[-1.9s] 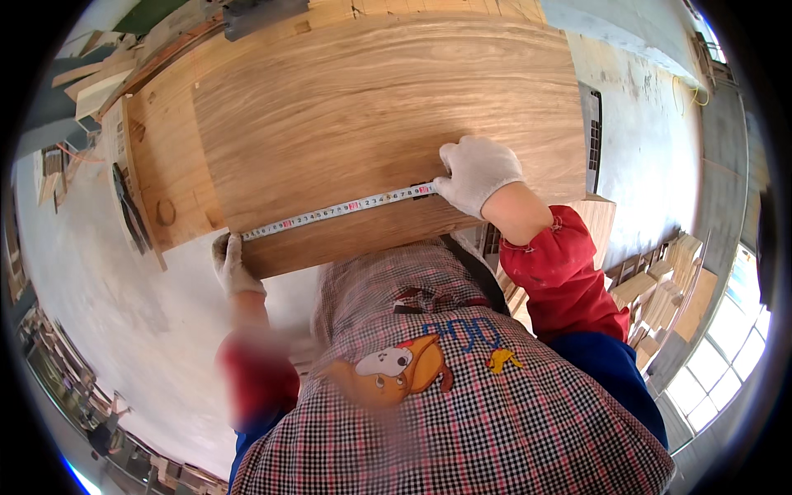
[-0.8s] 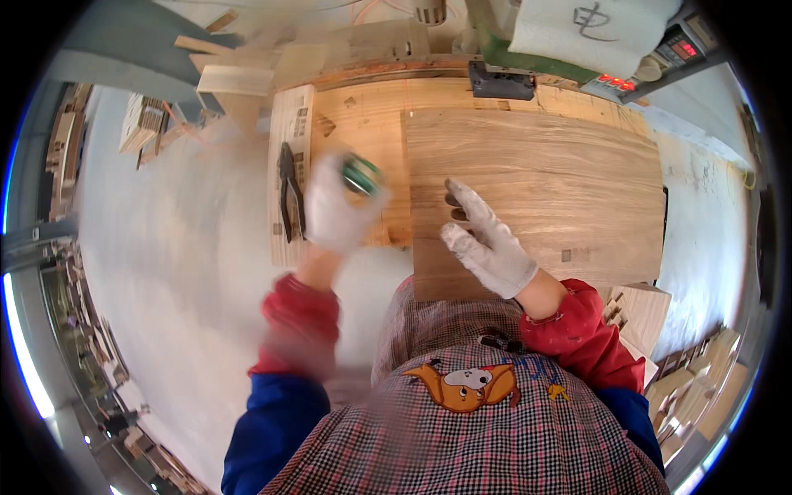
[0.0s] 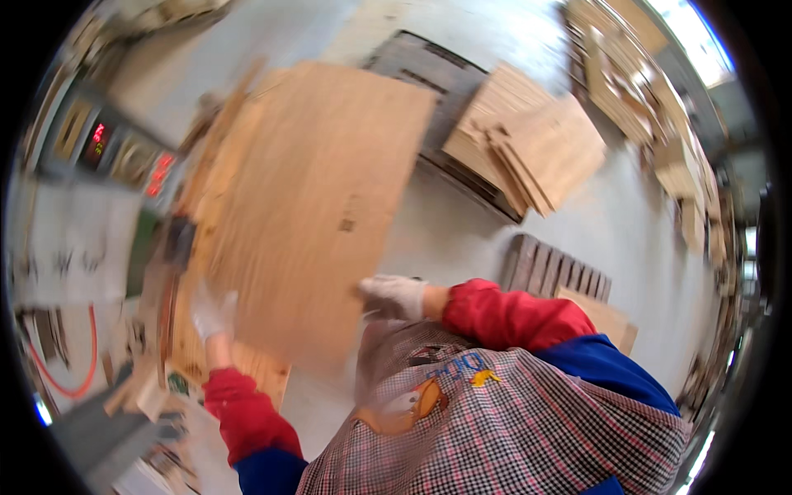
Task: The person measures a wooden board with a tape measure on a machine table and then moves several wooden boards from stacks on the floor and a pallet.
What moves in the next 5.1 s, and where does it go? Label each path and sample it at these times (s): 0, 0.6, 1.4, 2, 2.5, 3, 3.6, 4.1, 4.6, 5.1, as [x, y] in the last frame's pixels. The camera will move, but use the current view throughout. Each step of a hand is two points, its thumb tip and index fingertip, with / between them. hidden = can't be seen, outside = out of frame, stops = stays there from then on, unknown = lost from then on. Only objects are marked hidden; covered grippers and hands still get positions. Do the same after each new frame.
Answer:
wooden board: [316, 210] [430, 192] [631, 256] [602, 166] [578, 182] [541, 174] [571, 144] [602, 166] stops
wooden board: [594, 319] [594, 319] [594, 319] [594, 319] [594, 319] [594, 319] [594, 319] [594, 319] [588, 340] [606, 341]
left hand: [230, 295]/[199, 280] [327, 270]/[314, 263] [640, 197]/[645, 186] [581, 102]/[601, 91] [489, 154]/[488, 166] [466, 162]/[459, 163] [499, 144]/[494, 128] [480, 164]/[473, 156] [540, 284]/[537, 271] [574, 282]/[557, 281]
right hand: [365, 281]/[357, 288] [511, 267]/[502, 247] [602, 281]/[629, 266] [601, 209]/[597, 213] [583, 210]/[576, 219] [524, 259]/[516, 266] [555, 234]/[564, 231] [512, 345]/[507, 346] [520, 364]/[513, 373] [564, 377]/[554, 372]

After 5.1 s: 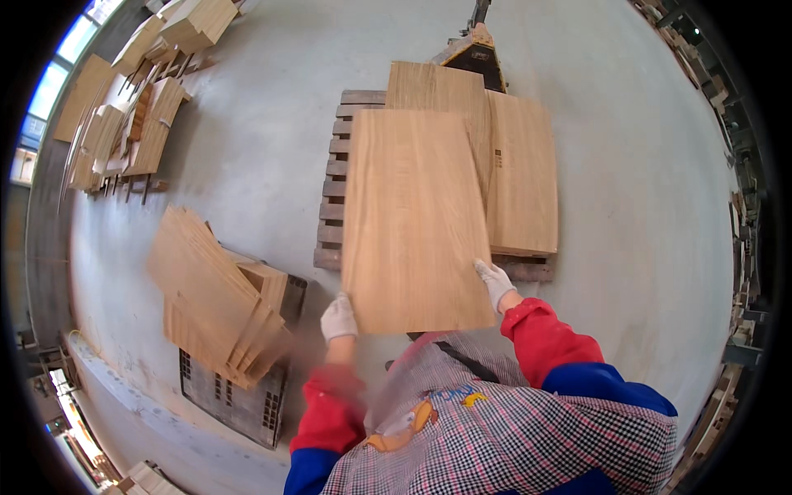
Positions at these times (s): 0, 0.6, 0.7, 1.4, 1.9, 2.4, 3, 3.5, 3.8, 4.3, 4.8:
wooden board: [415, 220] [217, 402] [224, 454] [328, 489] outside outside outside outside outside outside outside
left hand: [339, 295]/[346, 306] [266, 423]/[267, 405] [249, 438]/[249, 414] outside/[384, 482] [448, 483]/[437, 472] [423, 470]/[415, 456] [470, 489]/outside outside stops
right hand: [478, 261]/[472, 264] [315, 438]/[322, 412] [335, 479]/[335, 468] [302, 438]/[280, 458] [317, 476]/[311, 494] [319, 494]/outside [296, 485]/outside [297, 492]/outside [296, 491]/outside [297, 491]/outside [294, 488]/outside

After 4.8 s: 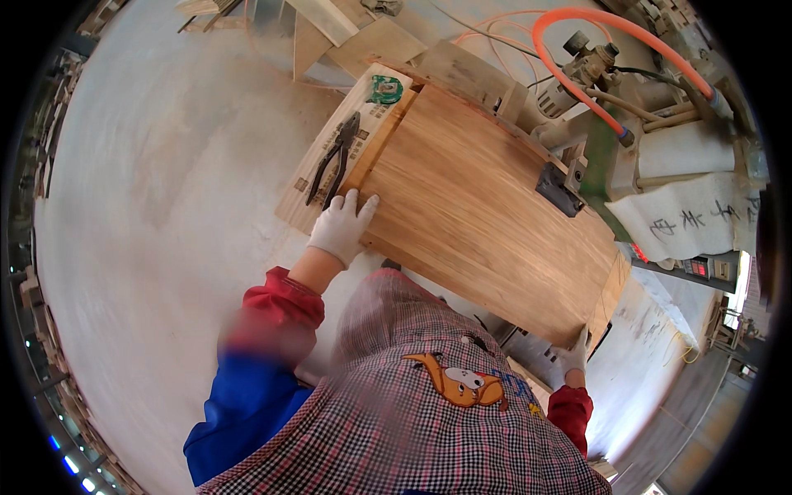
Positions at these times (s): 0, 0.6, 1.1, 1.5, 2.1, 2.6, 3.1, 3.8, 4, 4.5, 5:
wooden board: [489, 217] [490, 217] [505, 233] [513, 245] [502, 224] [515, 241] [502, 224] [501, 226] [502, 225] [508, 229] [507, 233]
left hand: [363, 245]/[374, 196] [360, 245]/[375, 196] [353, 241]/[370, 187] [346, 228]/[366, 177] [346, 223]/[367, 172] [344, 228]/[364, 178] [337, 218]/[349, 179] [364, 221]/[382, 183] [361, 218]/[382, 181] [357, 218]/[372, 186] [353, 234]/[370, 184]

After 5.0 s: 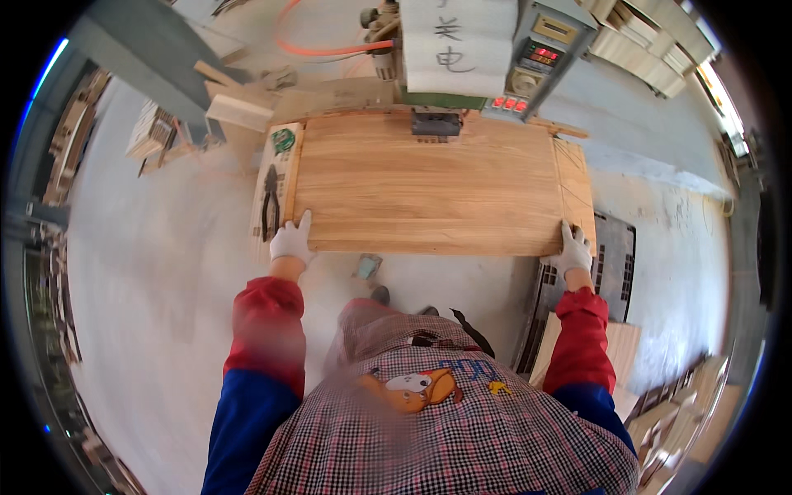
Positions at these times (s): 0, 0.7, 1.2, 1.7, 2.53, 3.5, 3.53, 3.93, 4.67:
wooden board: [429, 186] [449, 205] [492, 288] [461, 377] [504, 423] [562, 411] [565, 410] [576, 405] [577, 397]
left hand: [314, 254]/[307, 211] [356, 295]/[357, 272] [345, 248]/[351, 255] [368, 319]/[370, 309] [497, 364]/[486, 356] [562, 349]/[565, 345] [563, 348]/[566, 344] [567, 347]/[569, 339] [566, 355]/[572, 340]
right hand: [549, 263]/[567, 221] [468, 299]/[459, 297] [455, 360]/[454, 354] [422, 434]/[420, 426] [459, 457]/[449, 447] [509, 430]/[506, 428] [511, 429]/[508, 427] [529, 428]/[521, 427] [536, 418]/[528, 422]

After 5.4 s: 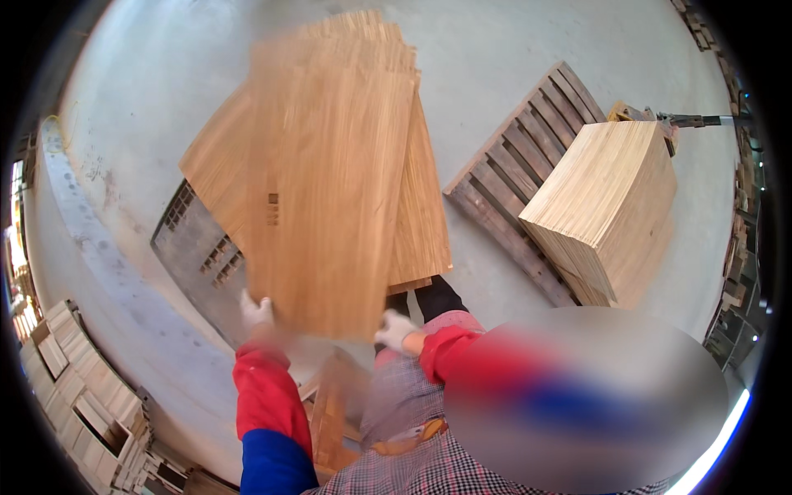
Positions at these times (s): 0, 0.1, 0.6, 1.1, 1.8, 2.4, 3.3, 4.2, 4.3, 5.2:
wooden board: [328, 204] [325, 214] [316, 209] [337, 217] [348, 239] [356, 244] [359, 195] [478, 354] [497, 363] [596, 388]
left hand: [267, 297]/[248, 288] [248, 311]/[225, 309] [257, 323]/[257, 324] [251, 314]/[249, 313] [219, 294]/[217, 293] [203, 310]/[194, 287] [198, 283]/[193, 273] [332, 285]/[301, 261] [375, 287]/[336, 258] [630, 334]/[623, 313]
right hand: [378, 332]/[386, 319] [364, 356]/[365, 345] [372, 68]/[391, 52] [437, 144]/[450, 136] [481, 181]/[483, 167] [522, 207]/[514, 168] [510, 184]/[507, 165] [560, 376]/[548, 376] [561, 388]/[548, 388] [580, 433]/[570, 431]

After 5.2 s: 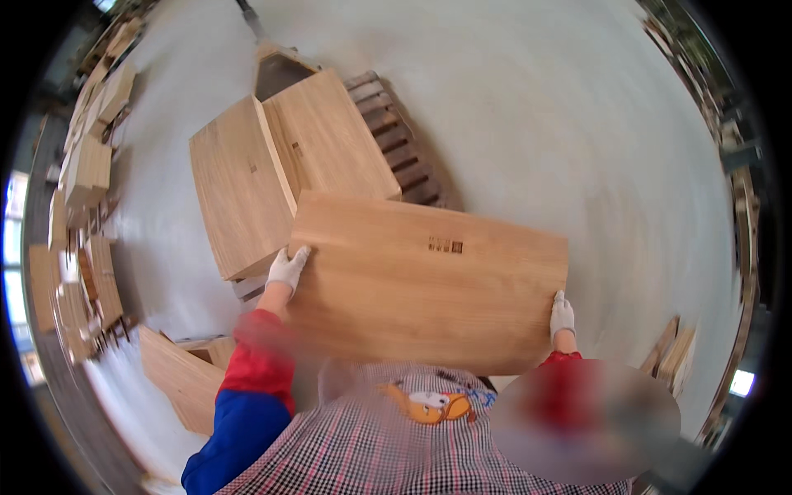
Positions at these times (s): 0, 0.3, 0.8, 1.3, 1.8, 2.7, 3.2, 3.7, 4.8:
wooden board: [427, 285] [428, 244] [370, 224] [345, 181] [316, 147] [313, 149] [318, 150] [311, 150] [322, 156]
left hand: [308, 248]/[295, 248] [307, 279]/[300, 285] [323, 335]/[324, 349] [356, 312]/[367, 315] [367, 259]/[373, 266] [356, 243]/[365, 247] [360, 241]/[370, 250] [350, 237]/[353, 250] [466, 361]/[465, 357]
right hand: [560, 293]/[554, 301] [547, 191]/[547, 205] [426, 101]/[443, 108] [345, 95]/[357, 92] [301, 91]/[310, 90] [301, 94]/[303, 88] [299, 93]/[302, 88] [370, 115]/[355, 106] [487, 220]/[482, 218]

